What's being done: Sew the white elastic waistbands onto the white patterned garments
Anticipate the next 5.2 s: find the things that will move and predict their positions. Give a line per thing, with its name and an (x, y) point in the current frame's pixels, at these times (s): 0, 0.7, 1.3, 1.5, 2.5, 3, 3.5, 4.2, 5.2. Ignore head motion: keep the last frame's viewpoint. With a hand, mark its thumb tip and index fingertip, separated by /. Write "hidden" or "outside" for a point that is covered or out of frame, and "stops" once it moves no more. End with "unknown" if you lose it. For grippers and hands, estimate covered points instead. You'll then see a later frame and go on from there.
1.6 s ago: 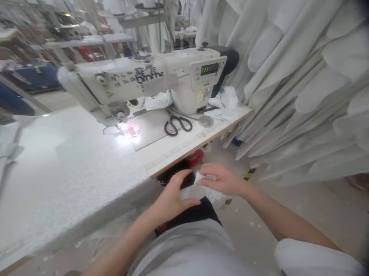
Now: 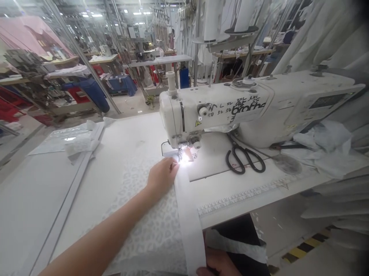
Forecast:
white leopard-patterned garment: (144, 222) (148, 221) (147, 209) (149, 207) (141, 210) (148, 205) (150, 196) (137, 191) (142, 204)
white elastic waistband strip: (189, 219) (189, 216) (188, 205) (187, 204) (186, 204) (187, 197) (188, 197) (183, 191) (188, 203)
left hand: (177, 166)/(176, 169) (183, 178)/(184, 171) (180, 172)/(181, 164) (180, 171)/(181, 163) (177, 165)/(178, 155) (170, 177)/(168, 163) (178, 185)/(179, 173) (179, 185)/(179, 169) (190, 259)/(202, 250)
right hand: (198, 269)/outside (197, 265)/(198, 275) (194, 246)/(198, 258) (195, 243)/(197, 255) (201, 245)/(197, 253) (203, 246)/(206, 259) (206, 251)/(198, 246) (197, 213)/(194, 223) (204, 251)/(202, 251)

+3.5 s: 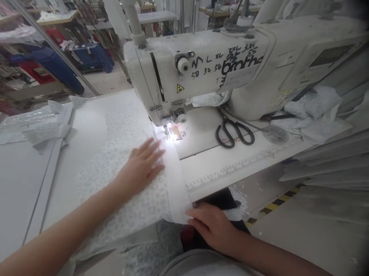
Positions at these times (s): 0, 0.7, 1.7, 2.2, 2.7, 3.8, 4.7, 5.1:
white leopard-patterned garment: (128, 180) (116, 176) (119, 183) (124, 186) (122, 186) (111, 159) (108, 127) (109, 129)
white elastic waistband strip: (175, 176) (169, 171) (176, 182) (179, 184) (177, 183) (162, 147) (150, 124) (151, 128)
left hand: (163, 165)/(165, 153) (165, 166)/(165, 150) (178, 231)/(190, 222) (190, 251)/(199, 242) (187, 252)/(198, 242) (166, 177)/(172, 162) (162, 151)/(167, 140) unknown
right hand: (195, 221)/(187, 218) (184, 190)/(182, 200) (193, 222)/(191, 222) (200, 240)/(203, 249) (209, 237)/(209, 246) (180, 172)/(180, 180) (172, 147)/(167, 145) (179, 141)/(175, 139)

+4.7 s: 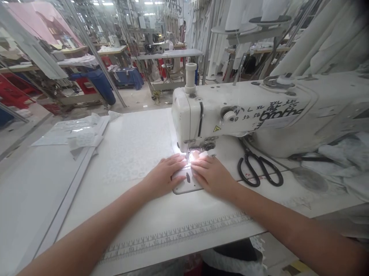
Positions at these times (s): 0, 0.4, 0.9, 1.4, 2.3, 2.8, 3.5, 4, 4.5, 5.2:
white leopard-patterned garment: (141, 146) (142, 149) (130, 215) (141, 215) (142, 211) (145, 211) (105, 247) (102, 268) (110, 265) (102, 267)
white elastic waistband strip: (178, 147) (178, 152) (143, 169) (145, 172) (143, 163) (142, 162) (129, 225) (145, 230) (150, 224) (149, 219)
black scissors: (255, 163) (255, 163) (255, 163) (255, 163) (255, 163) (255, 163) outside outside outside outside
right hand: (195, 174)/(190, 170) (204, 169)/(199, 166) (195, 190)/(191, 174) (197, 186)/(193, 175) (232, 169)/(228, 160) (254, 169)/(263, 170) outside outside outside outside

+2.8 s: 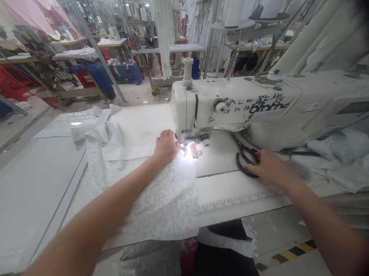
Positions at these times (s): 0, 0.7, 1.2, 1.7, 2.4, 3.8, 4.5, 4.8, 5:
white leopard-patterned garment: (144, 195) (110, 216) (107, 232) (114, 231) (107, 232) (146, 220) (116, 197) (114, 208) (100, 246)
white elastic waistband strip: (141, 152) (130, 200) (144, 205) (149, 201) (147, 197) (170, 183) (156, 167) (153, 171) (143, 196)
black scissors: (247, 155) (234, 264) outside outside outside (243, 180) (238, 170) stops
left hand: (177, 140)/(176, 137) (192, 219)/(188, 222) (196, 248)/(198, 234) (196, 245)/(194, 240) (186, 240)/(183, 229) (230, 220)/(225, 220) (166, 197)/(175, 191) (172, 199)/(186, 188) (193, 238)/(189, 229)
right hand: (245, 160)/(254, 161) outside/(231, 266) outside outside outside (245, 189)/(249, 182) (185, 242)/(172, 233) (191, 245)/(178, 235) (198, 240)/(194, 235)

